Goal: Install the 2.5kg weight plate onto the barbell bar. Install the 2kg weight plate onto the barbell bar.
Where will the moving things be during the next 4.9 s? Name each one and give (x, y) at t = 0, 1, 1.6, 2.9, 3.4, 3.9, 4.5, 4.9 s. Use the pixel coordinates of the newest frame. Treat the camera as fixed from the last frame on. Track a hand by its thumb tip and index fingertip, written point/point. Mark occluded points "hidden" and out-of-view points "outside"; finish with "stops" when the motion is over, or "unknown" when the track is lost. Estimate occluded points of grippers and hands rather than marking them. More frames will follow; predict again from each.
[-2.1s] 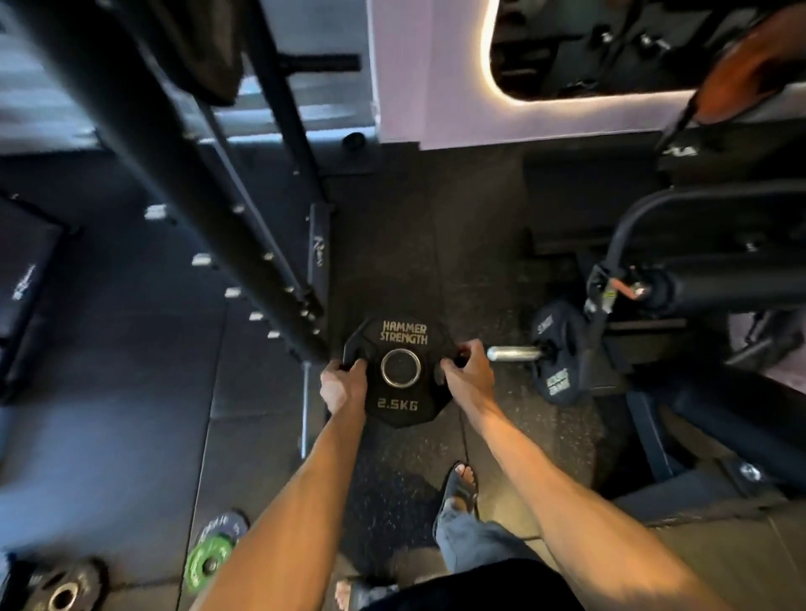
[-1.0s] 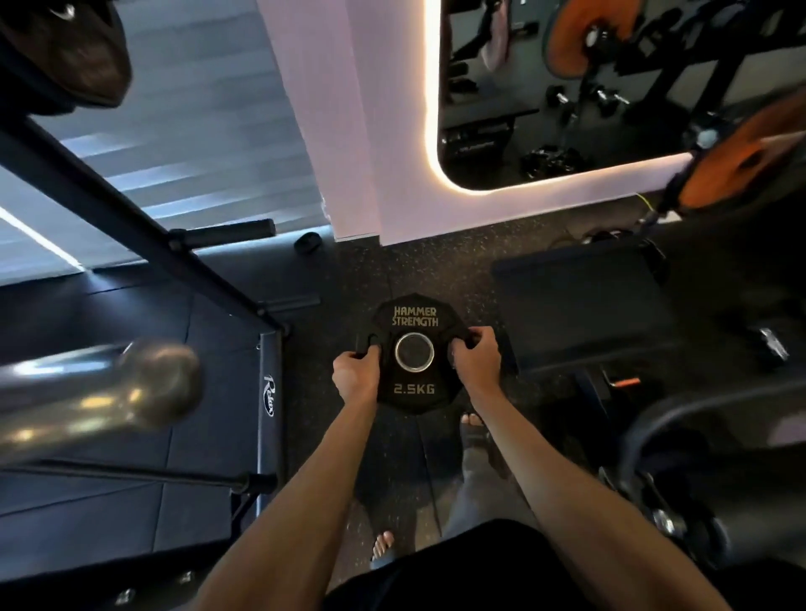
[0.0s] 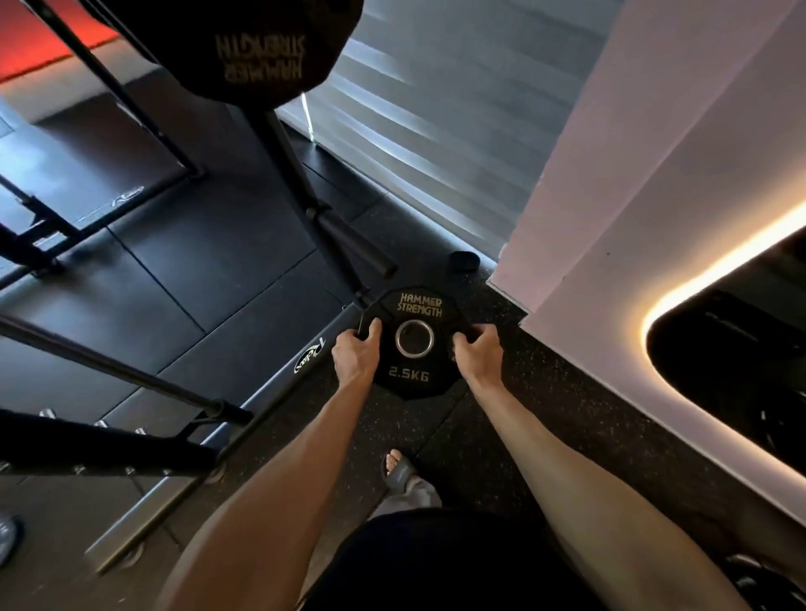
black 2.5kg Hammer Strength plate: (414, 339) (400, 260) (401, 256) (343, 196) (333, 220) hidden hidden hidden
left hand: (375, 319)/(370, 334) (362, 282)/(353, 292) (369, 289)/(355, 289) (307, 248)/(307, 256) (272, 537)/(281, 532) outside outside outside
right hand: (459, 333)/(472, 328) (422, 249)/(422, 238) (418, 248)/(417, 235) (350, 209)/(350, 208) (284, 465)/(289, 465) outside outside outside

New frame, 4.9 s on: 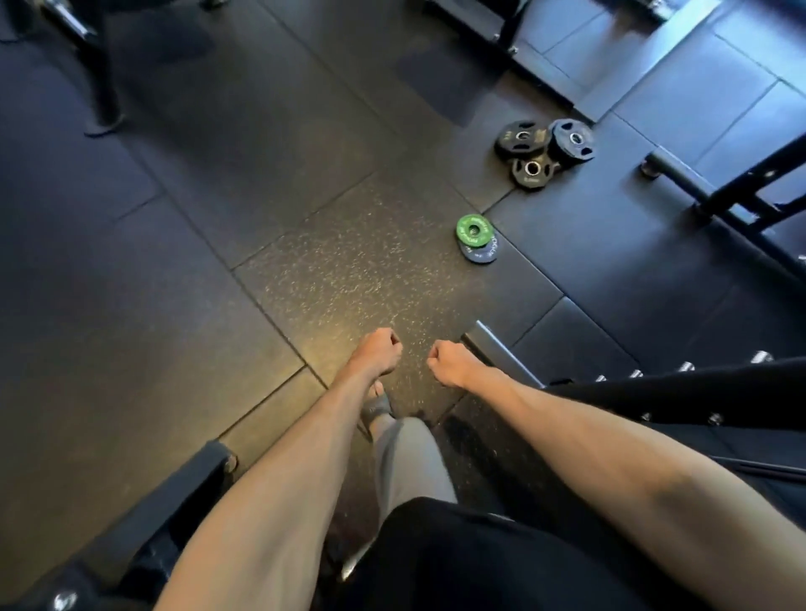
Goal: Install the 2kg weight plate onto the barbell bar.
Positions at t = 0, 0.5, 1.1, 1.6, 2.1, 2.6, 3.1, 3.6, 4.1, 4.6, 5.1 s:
blue 2kg Rogue plate: (479, 248) (479, 248) (479, 248) (479, 248) (485, 248) (480, 252) (480, 243) (481, 219) (498, 173) (470, 238) (477, 415)
green 1kg Rogue plate: (474, 231) (474, 231) (474, 231) (474, 231) (475, 230) (474, 231) (482, 214) (508, 193) (509, 136) (500, 203) (510, 355)
left hand: (397, 349)/(397, 354) (390, 207)/(392, 214) (467, 161)/(462, 170) (465, 203)/(460, 206) (465, 242)/(480, 231) (464, 240)/(481, 237) (479, 221)/(488, 217) (514, 192)/(509, 198) (532, 166)/(527, 172) (517, 239)/(514, 246) (539, 427)/(533, 411)
right hand: (431, 360)/(433, 362) (422, 231)/(417, 239) (468, 186)/(465, 187) (472, 223)/(468, 225) (480, 255)/(488, 266) (485, 246)/(484, 272) (480, 243)/(493, 262) (487, 219)/(502, 246) (505, 163)/(506, 197) (470, 232)/(456, 277) (482, 422)/(459, 484)

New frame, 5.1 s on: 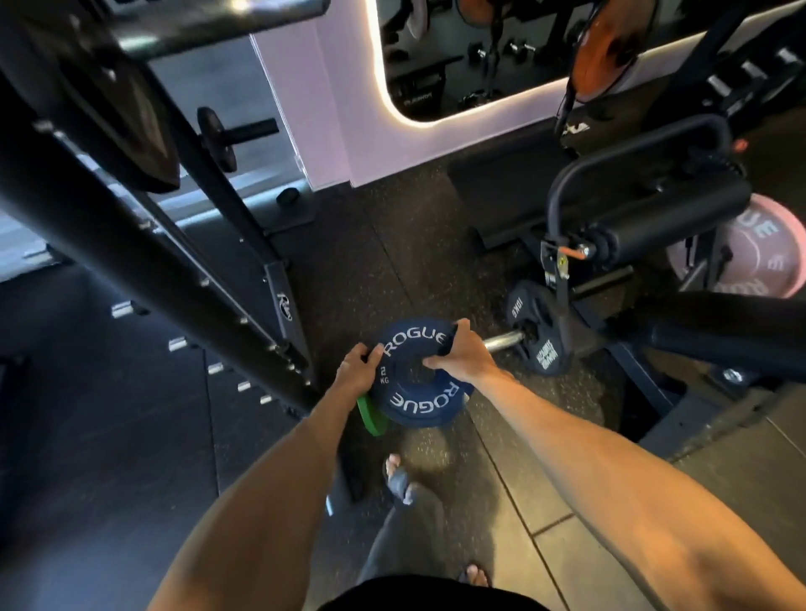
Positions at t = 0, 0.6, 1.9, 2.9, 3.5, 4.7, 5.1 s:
blue 2kg Rogue plate: (419, 372) (411, 218) (309, 152) (269, 157) (240, 164) (233, 168) (233, 168)
green 1kg Rogue plate: (369, 411) (372, 239) (315, 167) (302, 156) (283, 164) (289, 138) (279, 136)
left hand: (381, 347)/(374, 363) (380, 188)/(377, 205) (291, 130)/(288, 151) (269, 128)/(268, 141) (245, 136)/(245, 148) (280, 133)/(283, 134) (272, 135)/(280, 132)
right hand: (421, 363)/(450, 333) (412, 197)/(432, 182) (295, 110)/(294, 106) (263, 107)/(257, 100) (236, 111)/(226, 105) (291, 108)/(291, 110) (275, 103)/(274, 106)

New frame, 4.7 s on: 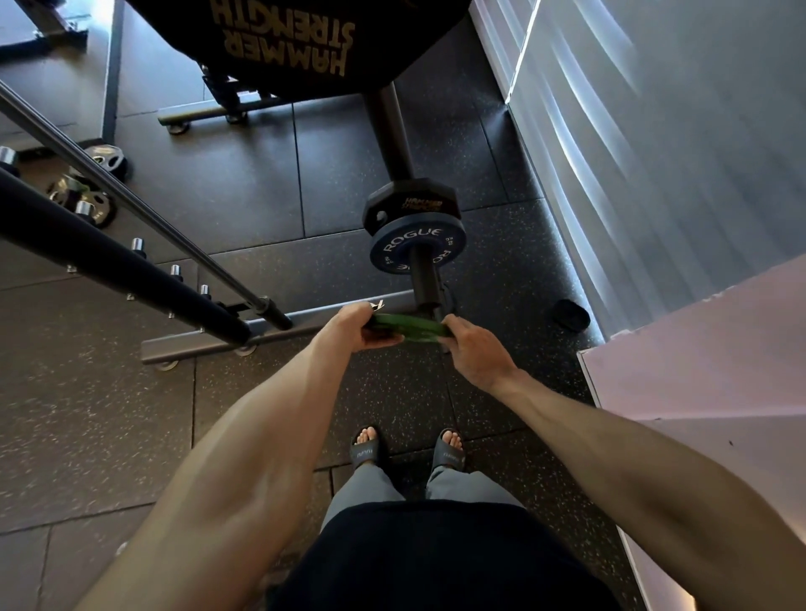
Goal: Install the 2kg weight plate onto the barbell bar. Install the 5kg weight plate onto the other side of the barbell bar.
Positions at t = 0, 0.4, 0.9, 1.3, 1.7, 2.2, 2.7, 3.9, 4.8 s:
green 1kg Rogue plate: (411, 326) (429, 310) (427, 290) (423, 273) (429, 257) (429, 257) hidden hidden hidden
left hand: (380, 312)/(386, 318) (384, 299)/(390, 312) (387, 287)/(387, 294) (383, 268)/(385, 278) (298, 327)/(306, 341) (77, 545)/(90, 546) outside outside outside
right hand: (440, 335)/(443, 335) (470, 305)/(466, 303) (468, 283)/(461, 285) (454, 271)/(451, 261) (351, 288)/(340, 270) (135, 479)/(146, 469) outside outside outside

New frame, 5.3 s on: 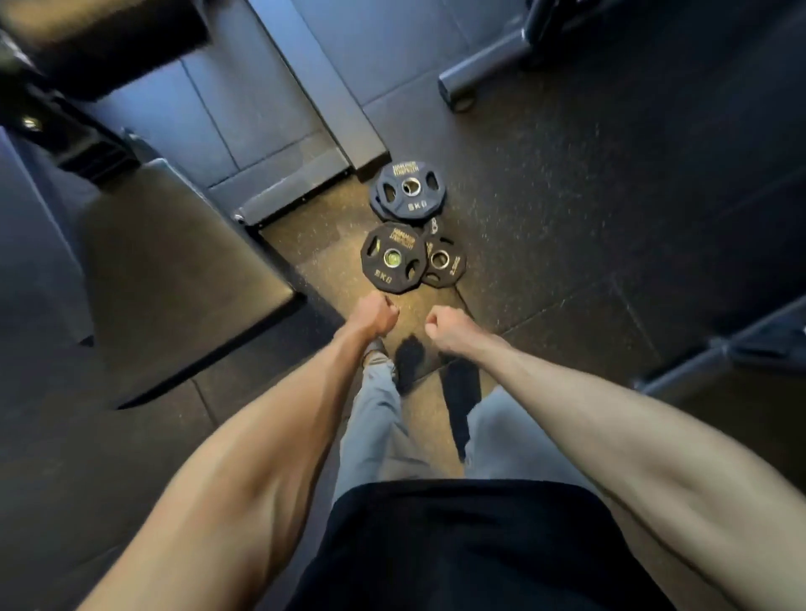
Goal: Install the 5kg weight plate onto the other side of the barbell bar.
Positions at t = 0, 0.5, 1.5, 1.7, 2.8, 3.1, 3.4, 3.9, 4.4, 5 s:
black 5kg Hammer Strength plate: (393, 258) (393, 258) (393, 251) (396, 212) outside outside outside outside outside hidden
left hand: (388, 311)/(390, 322) (371, 266)/(368, 274) (365, 243)/(362, 237) (363, 203)/(358, 196) outside outside outside outside outside unknown
right hand: (429, 326)/(427, 329) (407, 278)/(406, 281) (421, 255)/(441, 245) (427, 212)/(450, 203) outside outside outside outside outside unknown

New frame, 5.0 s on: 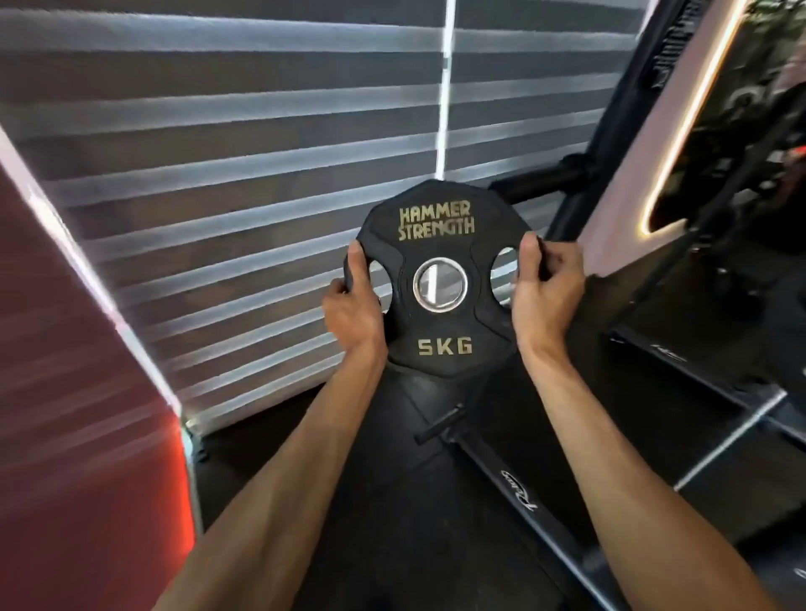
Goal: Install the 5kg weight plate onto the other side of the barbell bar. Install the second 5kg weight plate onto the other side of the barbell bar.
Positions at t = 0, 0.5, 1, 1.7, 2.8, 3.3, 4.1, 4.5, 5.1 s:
black 5kg Hammer Strength plate: (440, 283) (496, 205) (503, 196) (536, 187) (579, 215) hidden hidden hidden hidden
left hand: (351, 245)/(374, 283) (427, 159)/(442, 197) (447, 154)/(455, 186) (484, 157)/(497, 173) (614, 515)/(596, 524) outside outside outside outside
right hand: (529, 238)/(533, 252) (584, 162)/(584, 182) (576, 165)/(577, 182) (592, 151)/(606, 162) (637, 582)/(624, 588) outside outside outside outside

